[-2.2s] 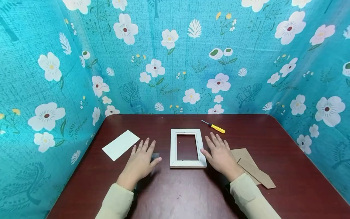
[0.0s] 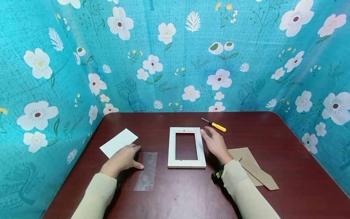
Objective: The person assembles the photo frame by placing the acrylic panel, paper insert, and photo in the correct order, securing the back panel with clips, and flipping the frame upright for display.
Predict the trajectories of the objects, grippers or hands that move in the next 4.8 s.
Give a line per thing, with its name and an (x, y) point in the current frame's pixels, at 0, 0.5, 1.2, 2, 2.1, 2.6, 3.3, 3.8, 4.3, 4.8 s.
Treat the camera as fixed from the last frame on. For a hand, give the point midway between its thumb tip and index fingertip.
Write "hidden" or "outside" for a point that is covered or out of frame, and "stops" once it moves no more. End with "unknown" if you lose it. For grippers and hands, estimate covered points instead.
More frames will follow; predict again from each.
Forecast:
clear acrylic panel: (143, 171) (143, 171) (143, 169) (146, 165) (146, 165) (146, 164) (145, 164) (145, 162) (147, 157) (148, 155)
left hand: (144, 157) (144, 158) (144, 159) (146, 160) (146, 160) (146, 159) (147, 159) (146, 158) (146, 151) (142, 143)
right hand: (206, 128) (206, 132) (203, 136) stops

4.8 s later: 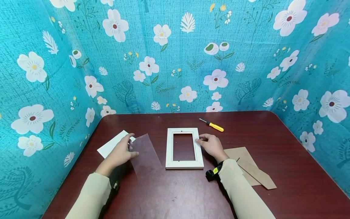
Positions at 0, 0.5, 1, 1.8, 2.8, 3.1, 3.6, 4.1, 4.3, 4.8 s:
clear acrylic panel: (145, 156) (145, 156) (144, 150) (142, 145) (144, 144) (143, 143) (146, 141) (151, 140) (153, 139) (158, 137)
left hand: (139, 144) (136, 143) (137, 142) (137, 141) (136, 135) (136, 133) (139, 132) (144, 130) (147, 129) (151, 127)

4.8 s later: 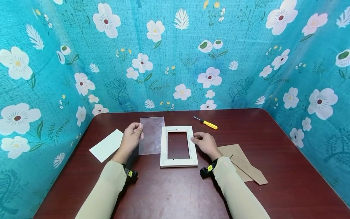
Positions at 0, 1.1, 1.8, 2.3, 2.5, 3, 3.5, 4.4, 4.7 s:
clear acrylic panel: (152, 136) (161, 135) (167, 135) (170, 135) (171, 135) (175, 137) (176, 138) (178, 141) (178, 142)
left hand: (145, 125) (154, 126) (160, 127) (164, 126) (165, 126) (169, 128) (170, 130) (172, 132) (173, 133)

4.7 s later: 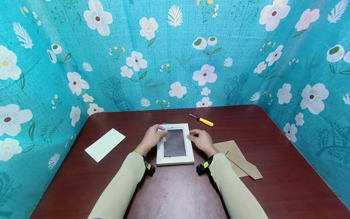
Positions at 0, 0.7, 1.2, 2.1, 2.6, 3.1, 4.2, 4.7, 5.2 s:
left hand: (169, 131) (168, 132) (168, 133) (168, 133) (169, 134) (168, 134) (169, 139) stops

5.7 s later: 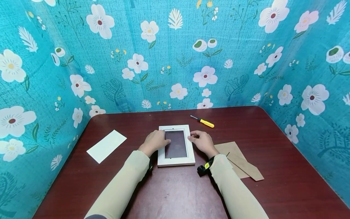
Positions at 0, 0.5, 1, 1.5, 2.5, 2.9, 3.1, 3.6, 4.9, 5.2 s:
left hand: (170, 139) (171, 137) (172, 138) (173, 140) (167, 141) (164, 140) (162, 139) (156, 139) (136, 137) (133, 138)

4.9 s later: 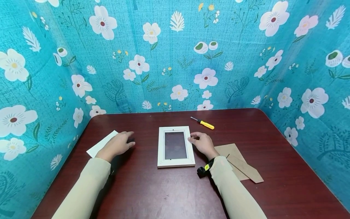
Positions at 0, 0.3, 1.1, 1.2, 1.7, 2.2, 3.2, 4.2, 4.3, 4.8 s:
left hand: (136, 138) (134, 138) (125, 136) (124, 135) (120, 138) (115, 138) (107, 142) (105, 145) (105, 146) (104, 140)

